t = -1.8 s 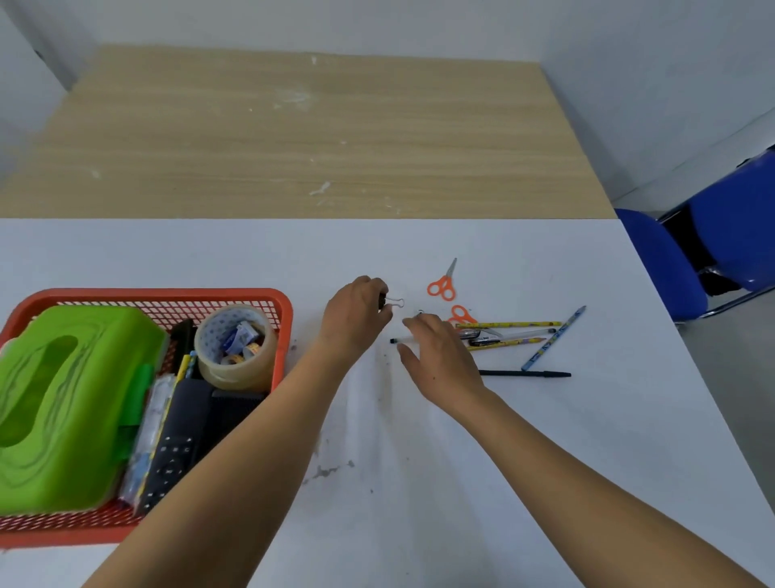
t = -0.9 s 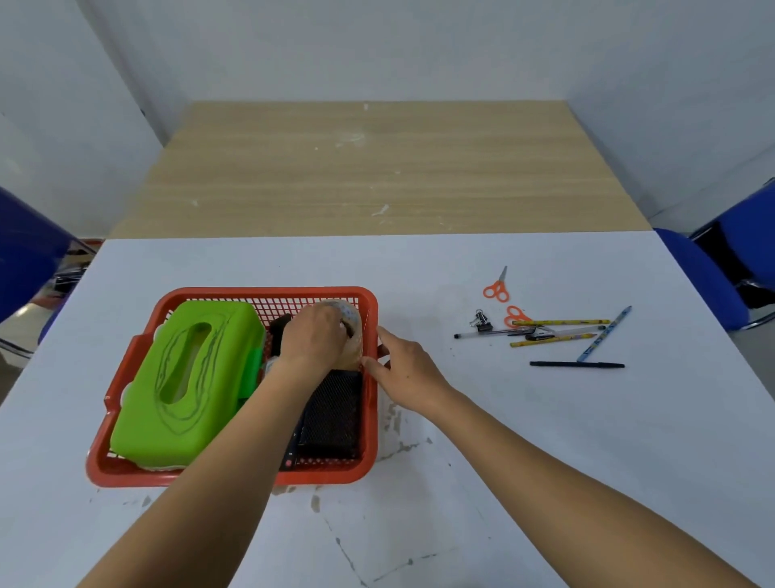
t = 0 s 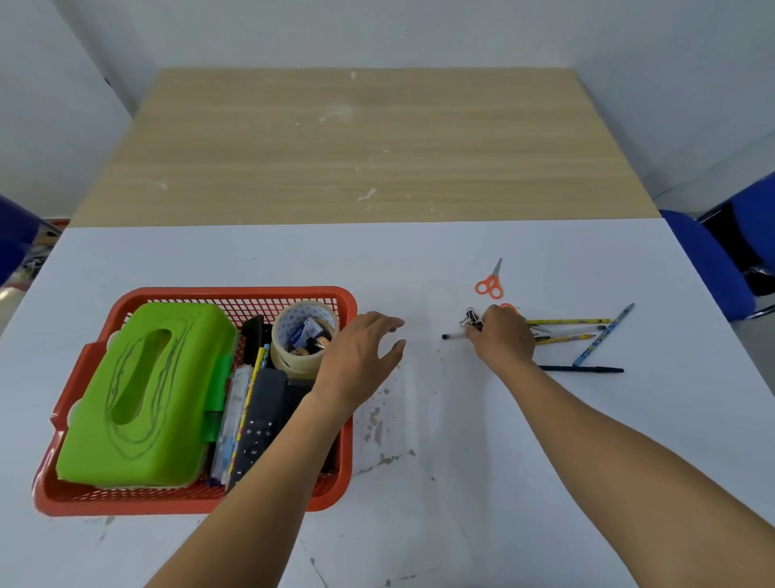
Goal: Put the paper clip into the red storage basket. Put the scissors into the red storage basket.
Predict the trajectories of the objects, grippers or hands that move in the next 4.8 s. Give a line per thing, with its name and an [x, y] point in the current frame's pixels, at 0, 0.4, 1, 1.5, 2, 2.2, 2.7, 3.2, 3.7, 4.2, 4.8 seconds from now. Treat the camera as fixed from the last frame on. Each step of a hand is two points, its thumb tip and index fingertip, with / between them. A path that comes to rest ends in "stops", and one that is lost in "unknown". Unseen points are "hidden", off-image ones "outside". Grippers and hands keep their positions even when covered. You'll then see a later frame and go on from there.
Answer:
black binder clip: [475, 323] [468, 319] [364, 322] [311, 329] hidden hidden hidden hidden hidden hidden hidden
black binder clip: [470, 314] [470, 314] [470, 314] [468, 317] [466, 320] [466, 323] [414, 310] hidden hidden hidden hidden
clear pen with black cap: [458, 336] [458, 336] [458, 336] [458, 336] [458, 336] [458, 336] [458, 336] [458, 336] [458, 336] [458, 336] [502, 338]
left hand: [403, 337]/[401, 317] [403, 331]/[397, 309] [363, 312]/[361, 309] [307, 330]/[296, 323] [353, 324]/[349, 307] [387, 337]/[384, 318] [398, 314]/[390, 296] [322, 319]/[323, 314] [318, 323]/[313, 310] [461, 322]/[456, 305] [467, 340]/[469, 338]
right hand: [468, 324]/[487, 329] [464, 326]/[474, 321] [390, 342]/[399, 321] [452, 335]/[451, 329] [483, 326]/[468, 308] [472, 324]/[470, 319] [411, 316]/[413, 301] [331, 385]/[333, 357] [338, 382]/[344, 348] [464, 358]/[475, 331] [487, 390]/[496, 355]

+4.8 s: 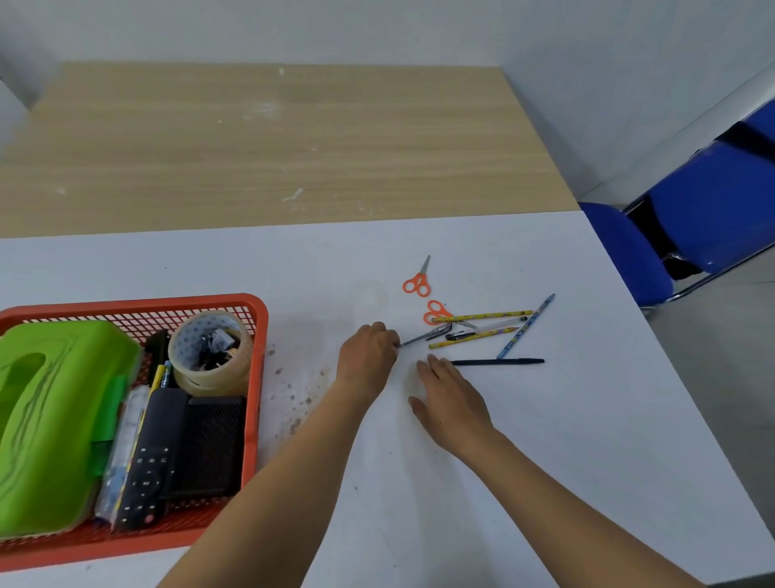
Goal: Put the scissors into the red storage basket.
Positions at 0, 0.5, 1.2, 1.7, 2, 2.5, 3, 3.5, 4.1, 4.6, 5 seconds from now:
clear pen with black cap: [421, 337] [398, 321] [181, 357] [156, 397] [142, 419] [121, 453] [121, 453] [121, 453] [121, 453] hidden hidden
black pen: [498, 361] [498, 361] [498, 361] [498, 361] [498, 361] [498, 361] [494, 363] [466, 366] [351, 343] [194, 360] [120, 393]
left hand: [391, 340]/[395, 338] [367, 339]/[369, 333] [169, 408]/[169, 402] [99, 476]/[97, 475] [178, 427]/[172, 408] [345, 371]/[340, 339] [379, 358]/[374, 334] [381, 366]/[380, 341] [332, 347]/[340, 330] [159, 387]/[159, 375] [111, 437]/[103, 443]
right hand: [411, 391]/[421, 353] [392, 393]/[403, 357] [233, 395]/[257, 366] [233, 416]/[248, 373] [248, 396]/[275, 362] [403, 363]/[416, 338] [527, 373]/[520, 353] [495, 369]/[488, 369] [365, 344]/[359, 339] [241, 384]/[258, 340] [238, 401]/[257, 351]

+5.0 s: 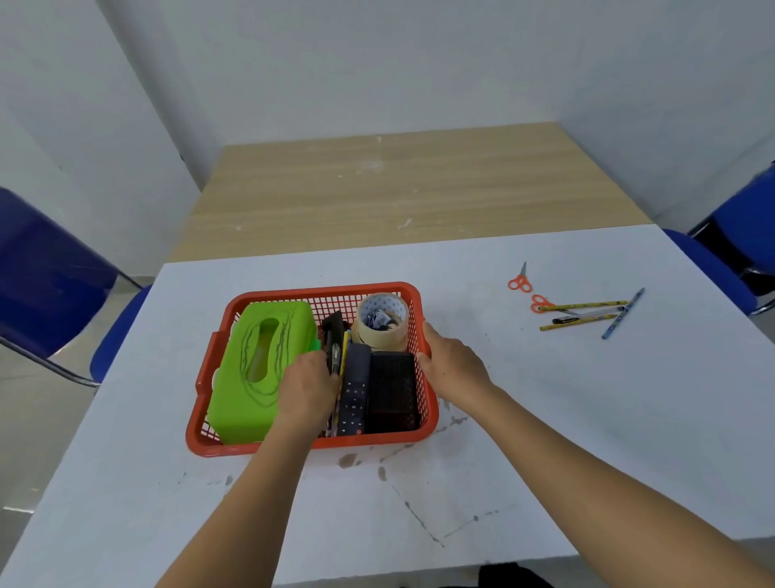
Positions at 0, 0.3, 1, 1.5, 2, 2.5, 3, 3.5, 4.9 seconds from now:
black pen: [328, 346] [325, 351] [319, 364] stops
yellow patterned pencil: [582, 306] [582, 306] [582, 306] [571, 307] [555, 303] [519, 291] [449, 264] [335, 335] [345, 348]
left hand: [331, 371]/[327, 374] [346, 352]/[330, 345] [535, 295]/[522, 271] [551, 297]/[538, 281] [537, 297]/[525, 282] [516, 286]/[514, 283] [429, 280]/[422, 281] [327, 359]/[324, 363] [567, 300]/[555, 284]
right hand: [417, 347]/[425, 315] [417, 344]/[422, 318] [554, 292]/[555, 276] [598, 293]/[584, 291] [578, 293]/[571, 296] [530, 279]/[522, 283] [463, 282]/[461, 269] [415, 332]/[420, 310] [618, 320]/[629, 327]

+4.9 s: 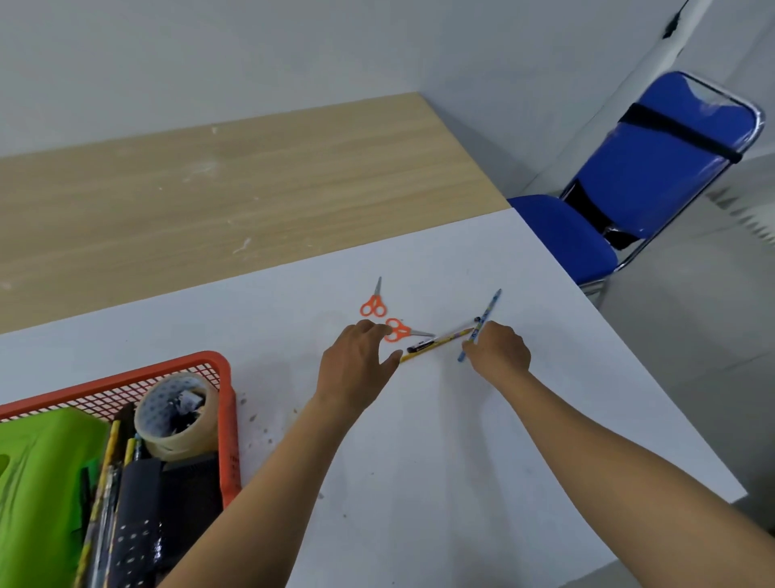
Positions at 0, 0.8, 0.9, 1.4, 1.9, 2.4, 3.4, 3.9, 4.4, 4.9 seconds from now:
blue patterned pencil: [481, 324] [457, 297] [435, 301] [333, 344] [216, 366] [93, 466] [93, 524] stops
yellow patterned pencil: [436, 344] [436, 344] [436, 344] [436, 344] [436, 344] [436, 344] [436, 344] [455, 341] [414, 332] [229, 384]
left hand: [399, 346]/[389, 323] [377, 348]/[372, 325] [376, 345]/[374, 321] [308, 367]/[319, 355] [172, 396]/[183, 386] [73, 515]/[75, 527] [324, 394]/[323, 370] [323, 387]/[322, 367] [329, 380]/[324, 360] [233, 402]/[239, 393]
right hand: [469, 341]/[482, 344] [456, 341]/[470, 350] [441, 343]/[451, 354] [344, 372]/[352, 367] [241, 388]/[259, 347] [209, 458]/[219, 410] [408, 373]/[422, 365] [426, 365]/[443, 374] [405, 369]/[419, 376] [225, 442]/[253, 423]

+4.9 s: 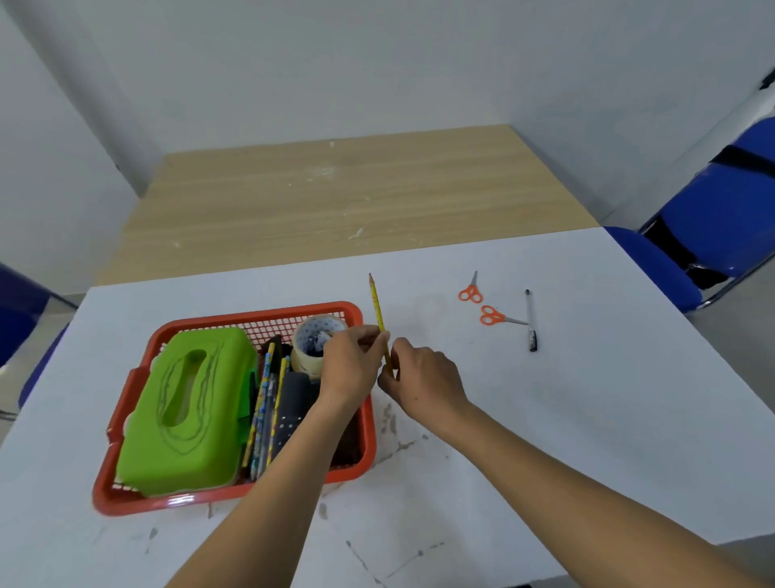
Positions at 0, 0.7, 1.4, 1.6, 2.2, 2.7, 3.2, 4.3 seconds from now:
yellow patterned pencil: [379, 318] [265, 384] [259, 398] stops
clear pen with black cap: [532, 320] [532, 320] [532, 320] [532, 320] [534, 314] [502, 286] [367, 310] [276, 392]
left hand: [383, 330]/[384, 328] [271, 408]/[262, 417] [450, 317]/[440, 301] [499, 323]/[489, 310] [535, 333]/[526, 331] [508, 312]/[499, 313] [375, 333]/[364, 322] [391, 342]/[382, 327]
right hand: [377, 359]/[393, 353] [357, 368]/[363, 335] [461, 328]/[467, 305] [523, 329]/[524, 312] [564, 350]/[557, 335] [523, 345]/[519, 327] [386, 350]/[386, 335] [405, 341]/[414, 320]

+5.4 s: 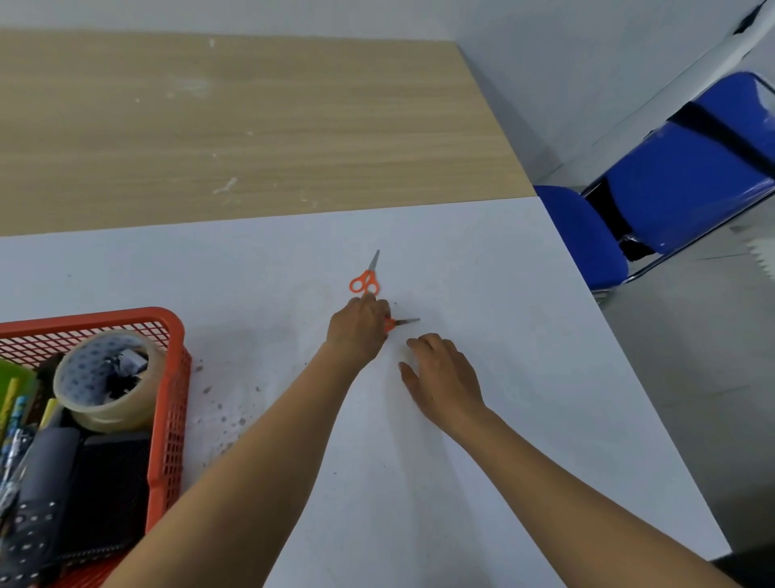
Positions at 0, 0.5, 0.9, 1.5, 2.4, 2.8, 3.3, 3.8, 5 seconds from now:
small orange-handled scissors: [391, 324] [342, 309] [145, 343] [0, 497] outside outside outside outside hidden
small orange-handled scissors: [367, 276] [367, 276] [367, 276] [367, 276] [367, 276] [367, 276] [366, 277] [354, 287] outside
left hand: [385, 326]/[381, 315] [338, 306]/[326, 338] [135, 356]/[140, 368] outside [276, 314]/[257, 289] [368, 288]/[349, 276] [362, 278]/[354, 277] [353, 289]/[346, 283] outside
right hand: [401, 356]/[408, 335] [337, 364]/[351, 340] [158, 399]/[181, 355] [146, 428]/[161, 363] [310, 324]/[329, 294] [388, 305]/[403, 284] [388, 310]/[398, 290] [369, 312]/[382, 291] [26, 483]/[49, 452]

